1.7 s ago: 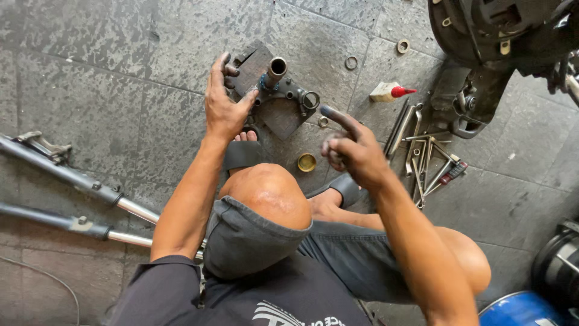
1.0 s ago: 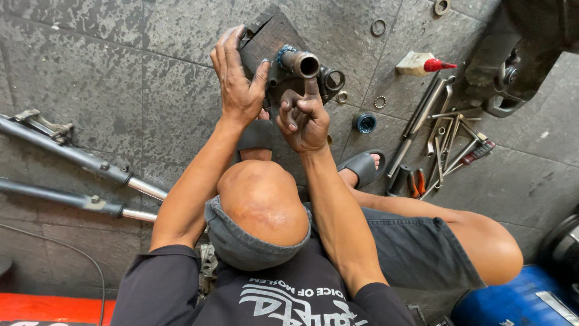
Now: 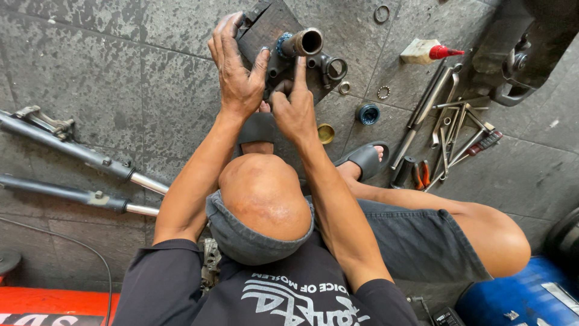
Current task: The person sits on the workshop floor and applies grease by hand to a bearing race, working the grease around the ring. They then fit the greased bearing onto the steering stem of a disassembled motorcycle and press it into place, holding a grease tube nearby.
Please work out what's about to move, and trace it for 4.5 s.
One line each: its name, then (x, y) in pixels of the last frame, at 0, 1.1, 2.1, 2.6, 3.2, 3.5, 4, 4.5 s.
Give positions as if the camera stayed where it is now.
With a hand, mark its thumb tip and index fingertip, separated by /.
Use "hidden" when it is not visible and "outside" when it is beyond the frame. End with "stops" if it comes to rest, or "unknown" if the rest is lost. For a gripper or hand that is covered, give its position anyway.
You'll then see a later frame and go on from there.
left hand: (269, 45)/(239, 6) (263, 67)/(238, 23) (277, 63)/(225, 2) outside unknown
right hand: (280, 94)/(307, 51) (319, 74)/(294, 47) (334, 66)/(308, 47) outside (565, 11)/outside outside (575, 76)/outside (490, 58)/outside

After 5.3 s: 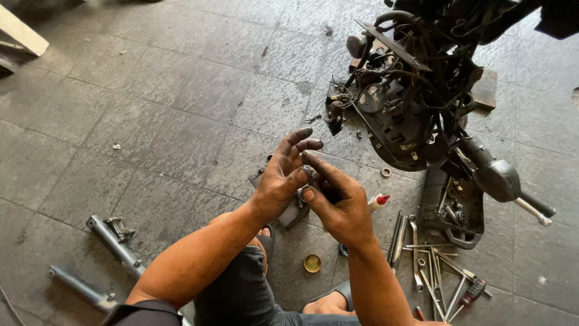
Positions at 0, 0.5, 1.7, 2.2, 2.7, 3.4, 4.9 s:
left hand: (304, 173)/(309, 131) (305, 147)/(310, 123) (270, 145)/(287, 110) (275, 158)/(312, 138) (271, 148)/(317, 129) (258, 140)/(327, 144) (278, 170)/(276, 172)
right hand: (306, 192)/(311, 158) (310, 172)/(307, 143) (330, 166)/(344, 128) (321, 170)/(328, 136) (328, 182)/(342, 135) (327, 180)/(329, 144) (290, 224)/(298, 193)

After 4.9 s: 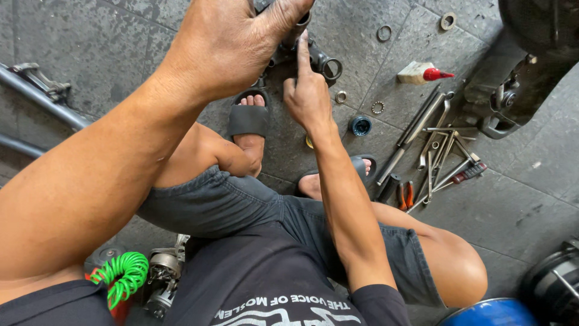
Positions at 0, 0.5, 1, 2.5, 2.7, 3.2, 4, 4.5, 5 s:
caged ball bearing ring: (377, 107) (377, 107) (377, 107) (387, 126) (372, 131) stops
right hand: (293, 81)/(310, 32) (301, 79)/(313, 31) (382, 78)/(390, 46) (378, 122)/(390, 120) (369, 127)/(378, 125) (361, 127)/(370, 125) (358, 128)/(365, 129) (355, 130)/(361, 128) (371, 124)/(374, 131)

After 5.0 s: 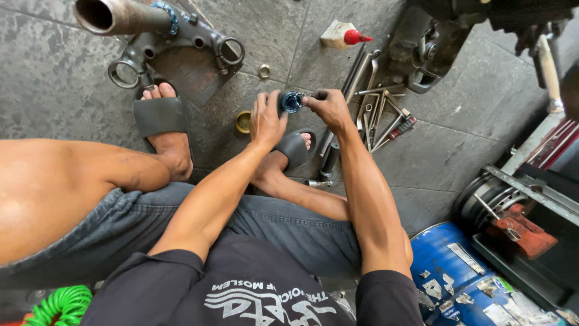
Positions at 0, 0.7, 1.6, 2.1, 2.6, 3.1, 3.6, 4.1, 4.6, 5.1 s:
caged ball bearing ring: (294, 101) (361, 86) (354, 122) (361, 130) (366, 113) (374, 123) (379, 137) (382, 123) (380, 108) (383, 105)
left hand: (296, 104)/(289, 74) (352, 96)/(354, 87) (345, 136)/(344, 122) (354, 143)/(350, 131) (350, 125)/(346, 119) (360, 135)/(365, 105) (366, 149)/(372, 132) (370, 129)/(371, 122) (367, 103)/(368, 98) (366, 97)/(367, 91)
right hand: (298, 95)/(304, 100) (357, 108)/(354, 101) (351, 135)/(353, 128) (358, 141)/(362, 132) (363, 126)/(364, 119) (375, 133)/(385, 124) (372, 145)/(390, 133) (376, 138)/(383, 126) (393, 157)/(407, 125) (385, 165)/(415, 106)

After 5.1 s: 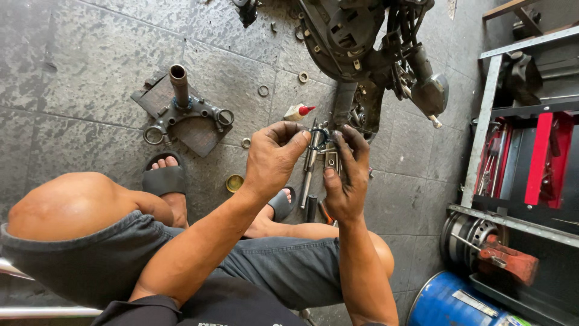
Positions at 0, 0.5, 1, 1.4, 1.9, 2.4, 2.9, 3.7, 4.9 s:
caged ball bearing ring: (319, 139) (328, 141) (320, 148) (313, 142) (315, 155) (313, 154) (312, 149) (313, 162) (311, 144)
left hand: (308, 135)/(309, 134) (310, 142)/(314, 133) (305, 148)/(319, 127) (301, 140)/(319, 125) (305, 146)/(320, 142) (303, 150)/(317, 139) (299, 153)/(314, 134) (304, 162)/(318, 146) (301, 158)/(307, 128)
right hand: (328, 168)/(336, 135) (333, 179)/(340, 136) (317, 182)/(333, 143) (320, 195)/(327, 158) (315, 193)/(318, 154) (321, 208)/(321, 155) (308, 211)/(323, 156) (318, 199)/(333, 144) (318, 206)/(328, 155)

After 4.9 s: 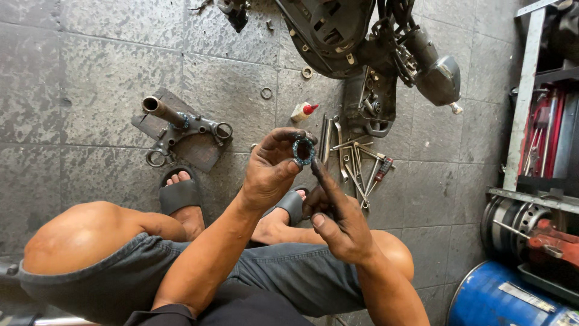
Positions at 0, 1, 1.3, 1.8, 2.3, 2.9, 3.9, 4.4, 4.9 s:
caged ball bearing ring: (304, 151) (310, 156) (317, 167) (317, 179) (316, 167) (320, 172) (324, 167) (319, 160) (320, 162)
left hand: (294, 167)/(298, 134) (305, 173)/(303, 139) (310, 186)/(304, 128) (310, 197)/(314, 134) (312, 190)/(311, 140) (316, 191)/(325, 157) (312, 181)/(323, 151) (309, 176)/(315, 146) (309, 168)/(319, 147)
right hand: (318, 216)/(324, 161) (320, 204)/(333, 157) (353, 206)/(334, 160) (353, 194)/(318, 157) (369, 204)/(330, 165) (381, 210)/(330, 165) (355, 189)/(356, 134) (324, 187)/(365, 141) (317, 210)/(331, 159)

